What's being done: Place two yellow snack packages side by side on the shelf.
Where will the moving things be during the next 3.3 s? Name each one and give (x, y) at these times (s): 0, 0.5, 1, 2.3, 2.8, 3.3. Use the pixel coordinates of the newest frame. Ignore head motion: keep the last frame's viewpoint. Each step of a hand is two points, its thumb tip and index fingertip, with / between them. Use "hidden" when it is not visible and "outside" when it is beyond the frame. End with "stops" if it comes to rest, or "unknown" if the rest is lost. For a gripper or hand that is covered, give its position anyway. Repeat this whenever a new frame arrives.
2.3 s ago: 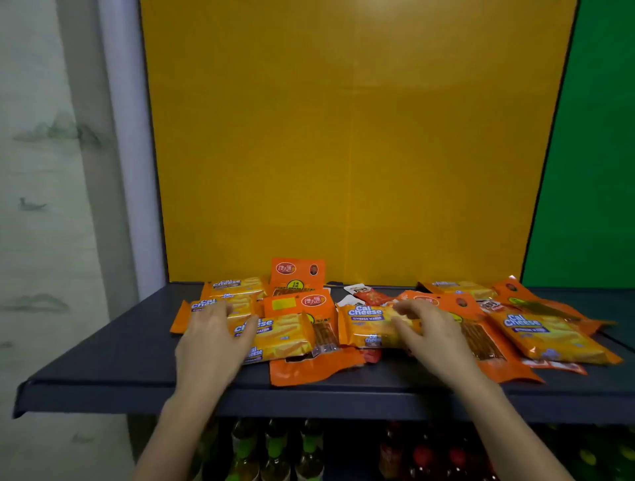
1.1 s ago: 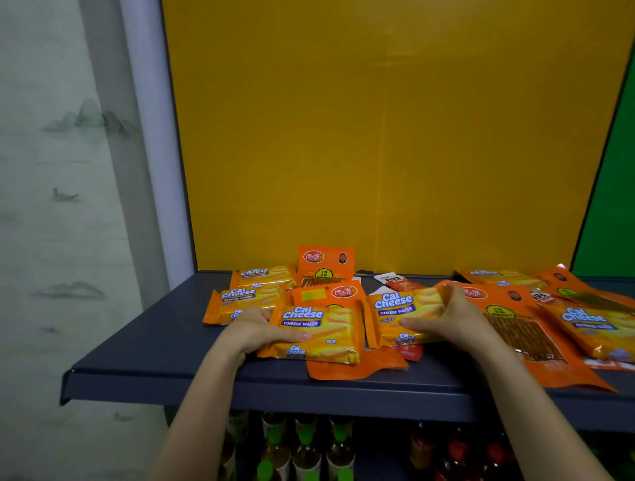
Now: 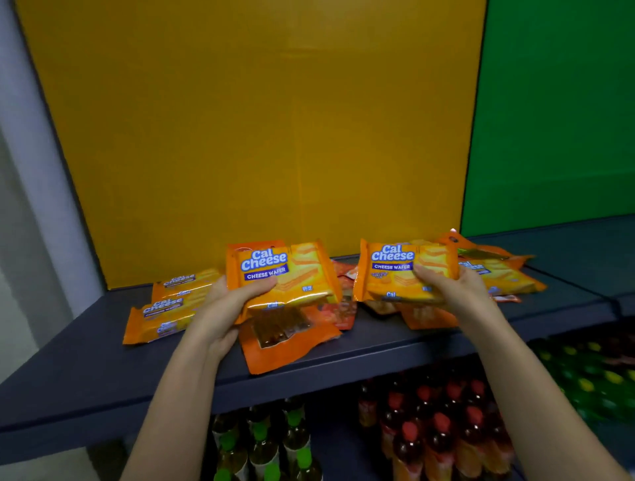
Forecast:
yellow Cal Cheese wafer pack: (283, 278) (495, 296) outside (532, 235) (528, 234) (526, 235)
yellow Cal Cheese wafer pack: (405, 271) outside outside (599, 248) (563, 253) (559, 251)
left hand: (278, 280)/(269, 265) (494, 299)/(479, 278) outside (535, 235)/(515, 237) (523, 234)/(506, 237) (518, 230)/(494, 235)
right hand: (412, 267)/(418, 266) outside outside (606, 242)/(593, 242) (570, 242)/(573, 241) (568, 235)/(568, 235)

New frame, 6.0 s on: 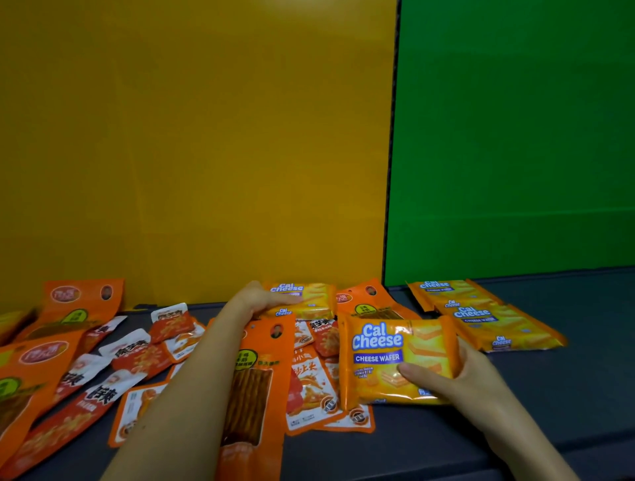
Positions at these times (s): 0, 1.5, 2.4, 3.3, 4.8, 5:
yellow Cal Cheese wafer pack: (300, 300) (584, 386) (558, 381) stops
yellow Cal Cheese wafer pack: (399, 360) outside outside (544, 284) hidden hidden
left hand: (303, 299)/(268, 297) (585, 372)/(525, 355) (562, 298)/(538, 299) (541, 282)/(519, 281) unknown
right hand: (403, 376)/(411, 343) outside outside (547, 276)/(557, 273) outside outside

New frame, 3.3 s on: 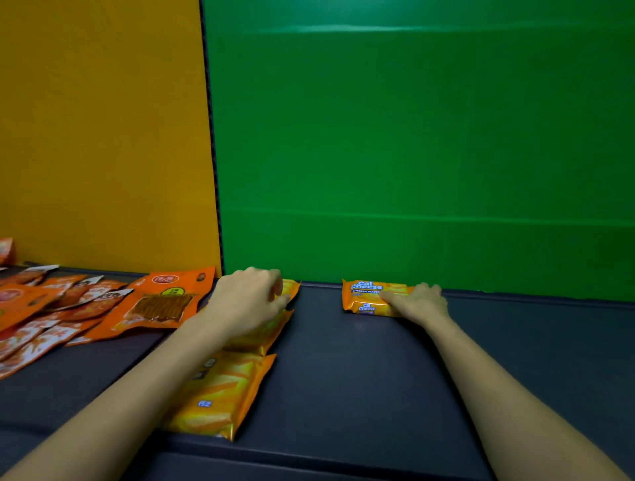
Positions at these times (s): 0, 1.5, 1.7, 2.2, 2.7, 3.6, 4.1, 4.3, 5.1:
left hand: (293, 286)/(281, 283) outside outside outside outside outside outside outside outside
right hand: (382, 288)/(418, 288) outside outside outside outside outside outside outside unknown

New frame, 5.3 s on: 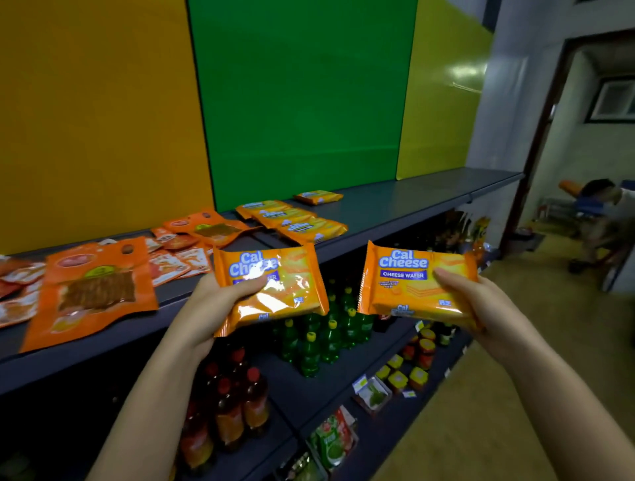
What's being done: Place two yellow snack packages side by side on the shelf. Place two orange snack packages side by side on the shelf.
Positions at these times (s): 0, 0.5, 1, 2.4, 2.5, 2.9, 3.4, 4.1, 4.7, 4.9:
yellow Cal Cheese wafer pack: (271, 286) (334, 211) (344, 189) (334, 203) stops
yellow Cal Cheese wafer pack: (419, 284) (440, 221) (407, 194) (363, 216) (363, 216) (369, 210) stops
left hand: (268, 276)/(265, 269) (337, 205)/(335, 200) (350, 183)/(345, 182) (336, 186)/(323, 189) (339, 186)/(328, 189) (338, 220)/(327, 227) (311, 371)/(284, 399) (27, 477)/outside outside outside
right hand: (432, 268)/(426, 272) (449, 210)/(445, 216) (412, 187)/(408, 190) (371, 202)/(369, 201) (371, 203)/(369, 201) (370, 191)/(362, 183) (332, 280)/(317, 275) (181, 291)/(175, 287) (82, 301)/(138, 247) (87, 307)/(137, 246)

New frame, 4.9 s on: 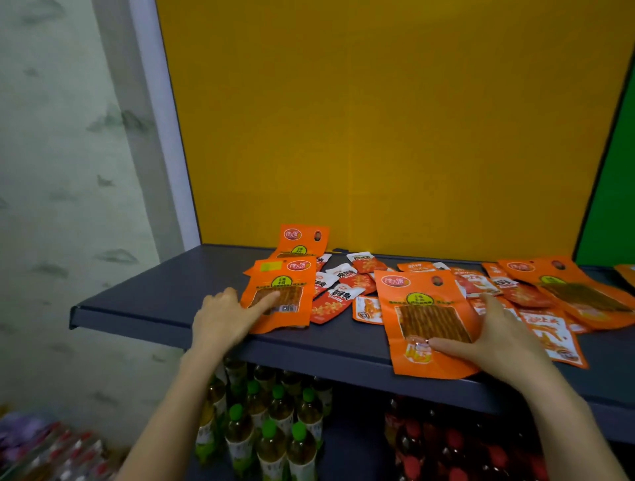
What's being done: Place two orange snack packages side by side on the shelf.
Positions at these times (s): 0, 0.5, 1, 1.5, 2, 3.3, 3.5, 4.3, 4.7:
orange spicy strip packet with yellow sticker: (281, 293) (275, 292) (268, 261) (501, 340) outside outside outside outside outside
orange spicy strip packet: (429, 321) (443, 310) (497, 290) outside hidden hidden outside outside outside
left hand: (276, 291)/(241, 306) (273, 296)/(252, 296) (249, 275)/(252, 265) (498, 348)/(492, 315) outside outside outside outside outside
right hand: (424, 341)/(479, 291) (435, 326)/(478, 298) (496, 307)/(522, 293) outside unknown

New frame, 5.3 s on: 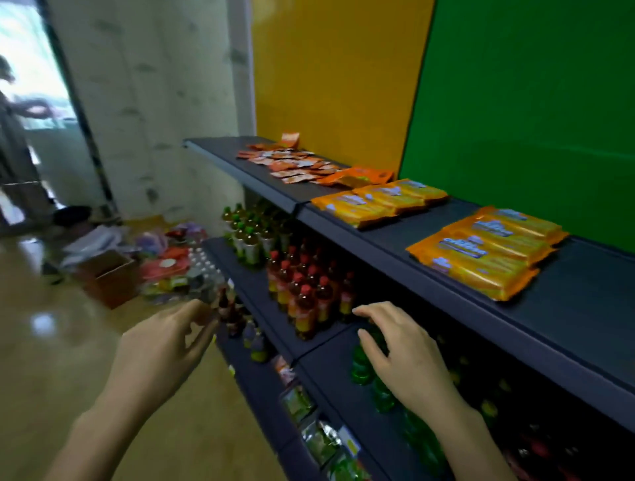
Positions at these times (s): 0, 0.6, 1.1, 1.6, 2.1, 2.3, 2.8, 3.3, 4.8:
orange spicy strip packet: (286, 143) (286, 143) (286, 143) (286, 143) (286, 143) (286, 143) (284, 150) (287, 152) (278, 107)
orange spicy strip packet: (357, 178) (357, 178) (357, 178) (357, 178) (357, 178) (357, 178) (357, 178) (355, 181) (357, 125)
left hand: (220, 324)/(213, 321) (35, 322)/(29, 321) (67, 282)/(67, 286) (92, 217)/(93, 221) (151, 160)/(151, 160) (175, 135)/(176, 137) (255, 138)/(256, 139) (262, 150)/(263, 141) (244, 103)/(243, 98)
right hand: (356, 324)/(348, 305) (206, 297)/(204, 286) (179, 269)/(179, 264) (174, 213)/(175, 212) (185, 172)/(190, 170) (193, 151)/(199, 150) (249, 142)/(254, 142) (300, 154)/(311, 153) (282, 103)/(290, 105)

